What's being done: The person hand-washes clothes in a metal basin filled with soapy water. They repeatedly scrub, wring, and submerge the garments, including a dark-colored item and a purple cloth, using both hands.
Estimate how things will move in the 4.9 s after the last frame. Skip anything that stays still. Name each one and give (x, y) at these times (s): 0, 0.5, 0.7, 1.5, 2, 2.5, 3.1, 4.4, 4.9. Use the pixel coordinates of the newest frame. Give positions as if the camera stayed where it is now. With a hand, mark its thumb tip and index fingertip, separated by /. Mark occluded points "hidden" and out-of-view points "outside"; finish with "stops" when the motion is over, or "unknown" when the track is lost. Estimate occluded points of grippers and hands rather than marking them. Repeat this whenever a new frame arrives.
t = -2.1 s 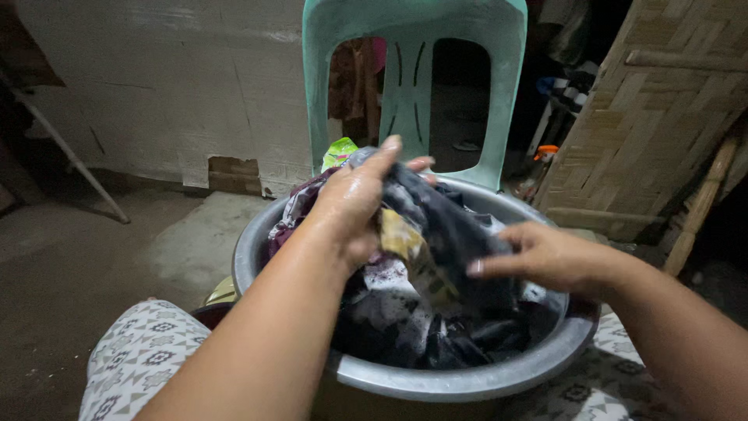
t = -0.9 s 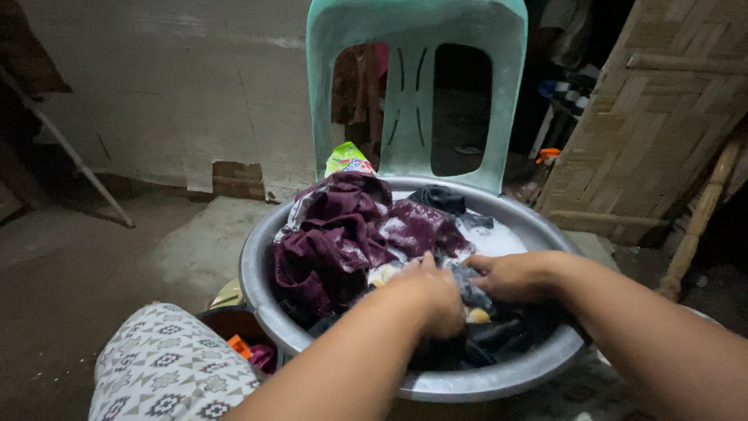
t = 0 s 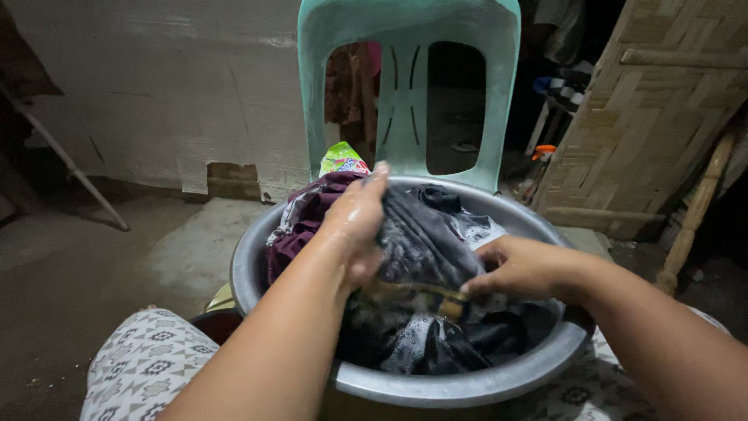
dark gray garment with yellow waistband: (423, 251) (464, 253) (469, 260) (423, 229) (442, 230) (446, 247) (438, 232) (464, 260) (442, 241)
left hand: (381, 166)/(398, 186) (436, 189)/(456, 207) (436, 196)/(439, 216) (407, 166)/(426, 185) (414, 184)/(423, 207) (413, 181)/(437, 214) (377, 173)/(402, 180) (451, 267)/(437, 252) (412, 180)/(412, 196)
right hand: (463, 294)/(465, 287) (401, 150)/(428, 173) (438, 163)/(450, 187) (457, 251)/(462, 246) (386, 132)/(404, 162) (459, 198)/(484, 182) (469, 199)/(471, 210) (479, 262)/(473, 240) (444, 252)/(449, 234)

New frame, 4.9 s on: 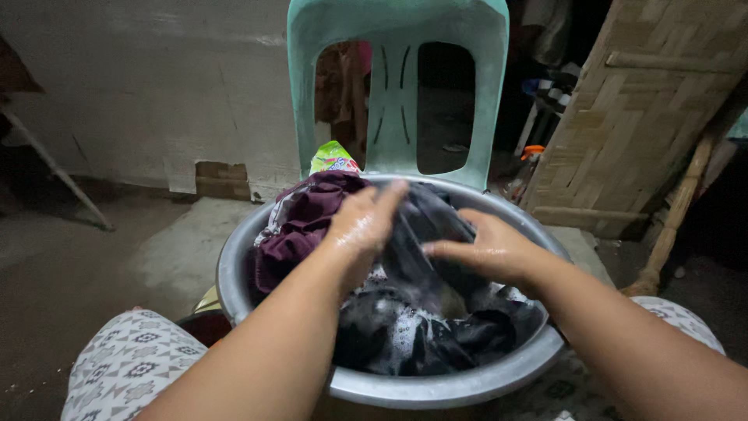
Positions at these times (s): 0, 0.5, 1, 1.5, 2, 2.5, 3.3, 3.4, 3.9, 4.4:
dark gray garment with yellow waistband: (430, 243) (438, 245) (433, 264) (451, 244) (440, 226) (457, 255) (469, 240) (462, 240) (448, 228) (460, 261)
left hand: (400, 182)/(401, 198) (433, 192)/(443, 212) (421, 199)/(414, 219) (432, 199)/(425, 215) (366, 169)/(382, 188) (434, 205)/(427, 219) (429, 204)/(431, 218) (412, 180)/(421, 191) (373, 185)/(385, 195) (449, 218)/(465, 252)
right hand: (432, 254)/(437, 236) (392, 153)/(420, 173) (436, 222)/(428, 205) (459, 187)/(458, 208) (480, 148)/(469, 171) (408, 155)/(425, 176) (448, 172)/(446, 167) (447, 185)/(448, 173) (461, 146)/(452, 162) (442, 164)/(449, 186)

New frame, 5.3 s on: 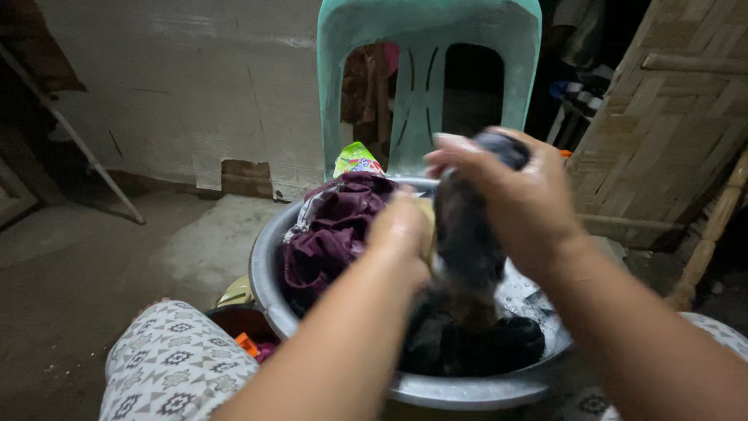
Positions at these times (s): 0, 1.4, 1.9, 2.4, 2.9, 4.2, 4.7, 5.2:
dark gray garment with yellow waistband: (467, 228) (484, 185) (453, 244) (464, 270) (473, 280) (467, 248) (478, 261) (448, 237)
left hand: (407, 181)/(440, 208) (464, 201)/(443, 195) (398, 153)/(404, 185) (441, 205)/(463, 210) (451, 267)/(419, 240) (451, 180)/(468, 216) (476, 223)/(457, 213) (419, 142)/(427, 169)
right hand: (450, 155)/(450, 164) (565, 113)/(528, 142) (482, 239)/(481, 243) (421, 157)/(429, 177) (477, 247)/(480, 246) (417, 117)/(449, 158) (486, 152)/(471, 189) (456, 265)/(455, 243)

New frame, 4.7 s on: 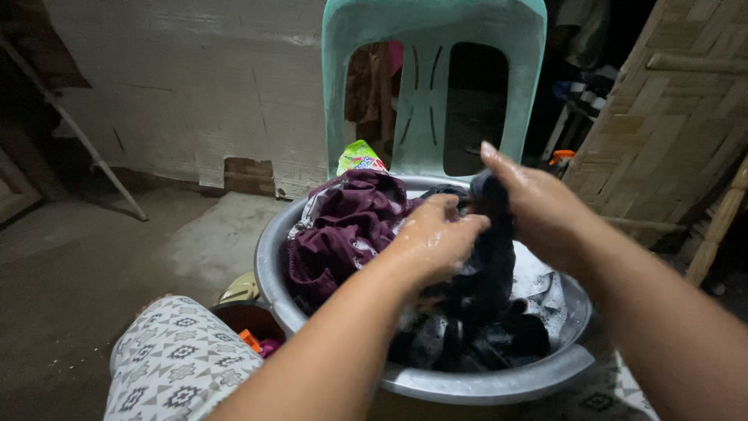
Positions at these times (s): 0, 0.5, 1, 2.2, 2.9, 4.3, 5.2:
dark gray garment with yellow waistband: (482, 257) (452, 233) (472, 210) (427, 223) (449, 243) (460, 246) (480, 264)
left hand: (480, 220)/(460, 210) (424, 139)/(431, 166) (439, 173)/(463, 195) (342, 139)/(393, 161) (394, 174)/(443, 190) (422, 159)/(456, 184) (464, 201)/(481, 207)
right hand: (490, 149)/(474, 186) (460, 261)/(459, 240) (454, 135)/(448, 148) (495, 188)/(476, 195) (468, 159)/(464, 177) (469, 248)/(448, 205) (446, 150)/(459, 178)

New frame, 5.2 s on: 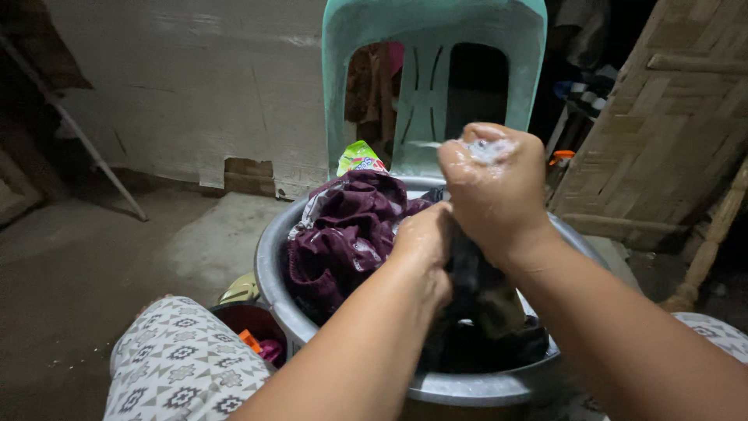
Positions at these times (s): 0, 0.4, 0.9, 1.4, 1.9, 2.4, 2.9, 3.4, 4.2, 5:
dark gray garment with yellow waistband: (482, 263) (456, 262) (465, 244) (490, 269) (461, 193) (461, 230) (478, 253) (482, 228) (483, 248) (485, 297)
left hand: (466, 200)/(483, 206) (454, 177)/(448, 202) (425, 192)/(411, 214) (490, 238)/(468, 271) (416, 98)/(466, 129) (392, 147)/(420, 183) (456, 188)/(444, 213) (475, 236)/(454, 232) (453, 196)/(470, 214) (467, 306)/(456, 296)
right hand: (448, 149)/(461, 177) (481, 232)/(447, 170) (484, 166)/(471, 171) (523, 152)/(531, 177) (495, 211)/(484, 188) (519, 176)/(507, 192) (473, 166)/(491, 187) (507, 171)/(489, 179) (477, 139)/(485, 175) (483, 274)/(480, 272)

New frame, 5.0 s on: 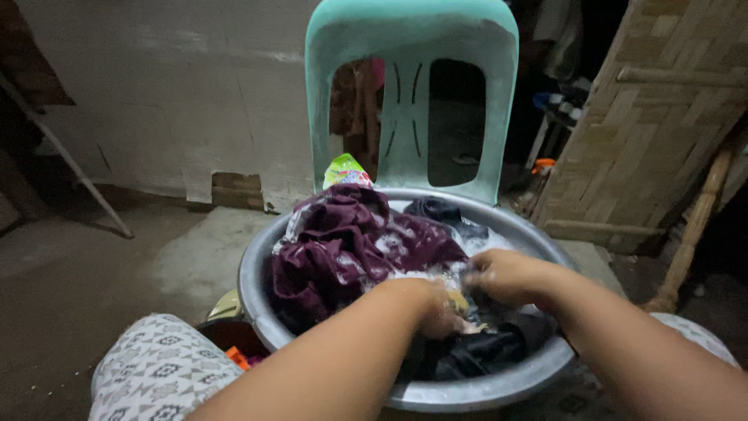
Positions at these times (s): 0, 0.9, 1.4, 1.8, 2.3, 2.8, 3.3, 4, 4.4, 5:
dark gray garment with yellow waistband: (467, 302) (429, 238) (434, 262) (414, 246) (414, 250) (422, 266) (420, 250) (429, 274) (442, 294) (402, 246)
left hand: (450, 311)/(440, 302) (369, 184)/(395, 195) (402, 199)/(430, 217) (361, 148)/(395, 173) (394, 193)/(414, 202) (399, 178)/(424, 201) (355, 179)/(379, 196) (381, 204)/(368, 214) (423, 269)/(421, 248) (398, 173)/(404, 185)
right hand: (464, 279)/(462, 278) (453, 200)/(447, 178) (428, 185)/(434, 203) (439, 239)/(433, 228) (355, 158)/(382, 172) (426, 234)/(427, 196) (427, 176)/(428, 189) (439, 212)/(444, 230) (446, 291)/(447, 276) (433, 277)/(430, 254)

